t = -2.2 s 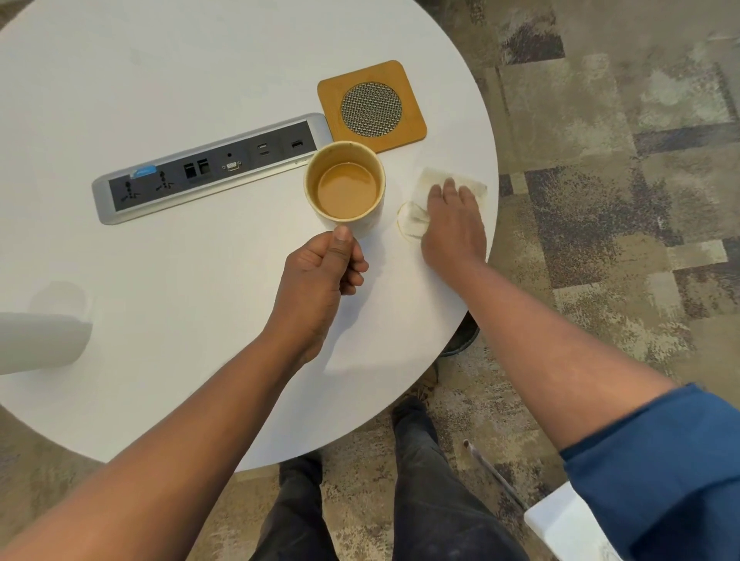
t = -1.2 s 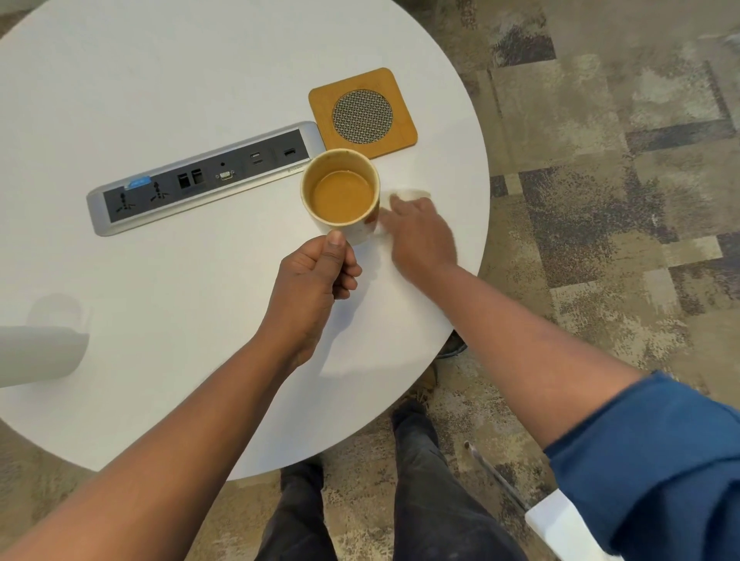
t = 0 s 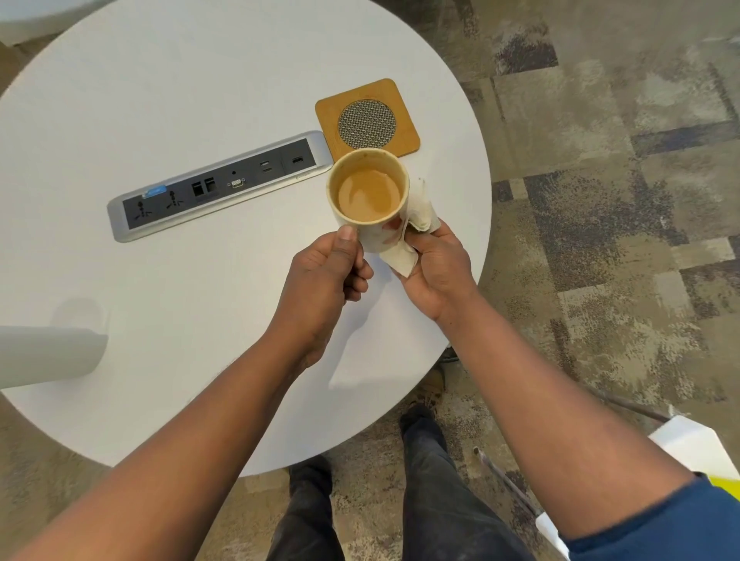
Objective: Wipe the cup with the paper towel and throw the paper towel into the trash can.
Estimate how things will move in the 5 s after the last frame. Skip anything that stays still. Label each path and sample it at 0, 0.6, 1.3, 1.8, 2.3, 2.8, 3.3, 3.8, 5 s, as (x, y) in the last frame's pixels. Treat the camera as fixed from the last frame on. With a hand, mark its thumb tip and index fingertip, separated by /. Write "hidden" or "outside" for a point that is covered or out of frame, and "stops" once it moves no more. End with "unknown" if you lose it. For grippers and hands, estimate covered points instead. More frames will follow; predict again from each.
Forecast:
cream mug with red pattern: (370, 197) (357, 187) (355, 191) (354, 187) (374, 210) (358, 200) (352, 191) (365, 203) (406, 206)
white paper towel sheet: (412, 231) (395, 268) (390, 226) (368, 246) (379, 268) (402, 252) (360, 264) hidden (443, 314)
left hand: (348, 228)/(365, 267) (338, 219)/(357, 258) (334, 223)/(352, 263) (336, 218)/(351, 259) (349, 241)/(359, 284) (333, 228)/(348, 269) (330, 220)/(345, 261) (338, 231)/(348, 272) (396, 234)/(410, 261)
right hand: (400, 234)/(398, 208) (400, 252)/(389, 252) (393, 225)/(388, 205) (351, 260)/(351, 257) (373, 234)/(366, 228) (406, 243)/(401, 230) (347, 261)/(340, 261) (391, 215)/(384, 199) (448, 304)/(451, 291)

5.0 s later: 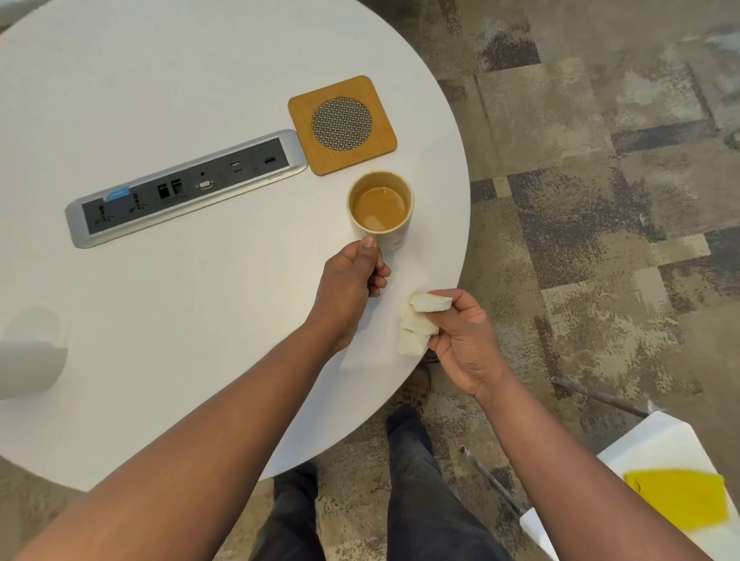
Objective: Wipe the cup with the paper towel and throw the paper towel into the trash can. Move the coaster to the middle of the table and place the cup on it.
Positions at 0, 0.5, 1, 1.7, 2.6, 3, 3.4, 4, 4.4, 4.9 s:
white paper towel sheet: (420, 320) (429, 313) (464, 306) (482, 335) (457, 316) (457, 316) hidden hidden hidden hidden
left hand: (370, 239)/(384, 267) (373, 242)/(387, 263) (465, 314)/(458, 312) (479, 328)/(478, 318) (440, 315)/(448, 296) (432, 313)/(448, 295) (380, 308)/(392, 294) (304, 193)/(296, 172) (319, 167)/(313, 158) (313, 178)/(312, 157)
right hand: (424, 310)/(428, 297) (434, 302)/(437, 289) (466, 305)/(476, 295) (478, 347)/(483, 319) (469, 338)/(469, 317) (477, 297)/(473, 305) (412, 309)/(400, 302) (418, 132)/(402, 120) (386, 128)/(384, 134) (390, 138)/(384, 130)

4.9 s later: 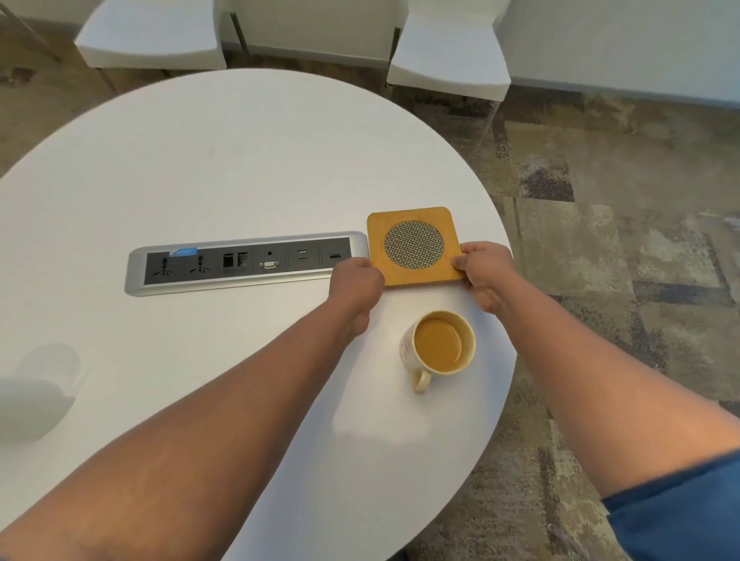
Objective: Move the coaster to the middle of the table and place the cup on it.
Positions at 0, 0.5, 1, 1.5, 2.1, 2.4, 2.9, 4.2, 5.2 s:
cream mug with red pattern: (438, 347) (438, 347) (438, 347) (438, 347) (438, 347) (438, 347) (438, 347) (366, 360) (248, 409)
square wooden coaster with mesh center: (414, 245) (364, 219) (246, 328) (256, 419) (260, 408) (259, 409) (252, 417) stops
left hand: (377, 289)/(381, 269) (295, 265)/(296, 258) (169, 367)/(162, 349) (197, 457)/(200, 429) (209, 457)/(202, 429) (217, 463)/(203, 426) (271, 420)/(266, 381) (300, 391)/(331, 362) (178, 454)/(207, 416)
right hand: (454, 266)/(450, 257) (414, 247)/(407, 229) (298, 363)/(278, 333) (300, 446)/(292, 435) (291, 445)/(314, 396) (283, 460)/(319, 391) (360, 420)/(366, 424) (356, 416)/(337, 431) (247, 459)/(228, 482)

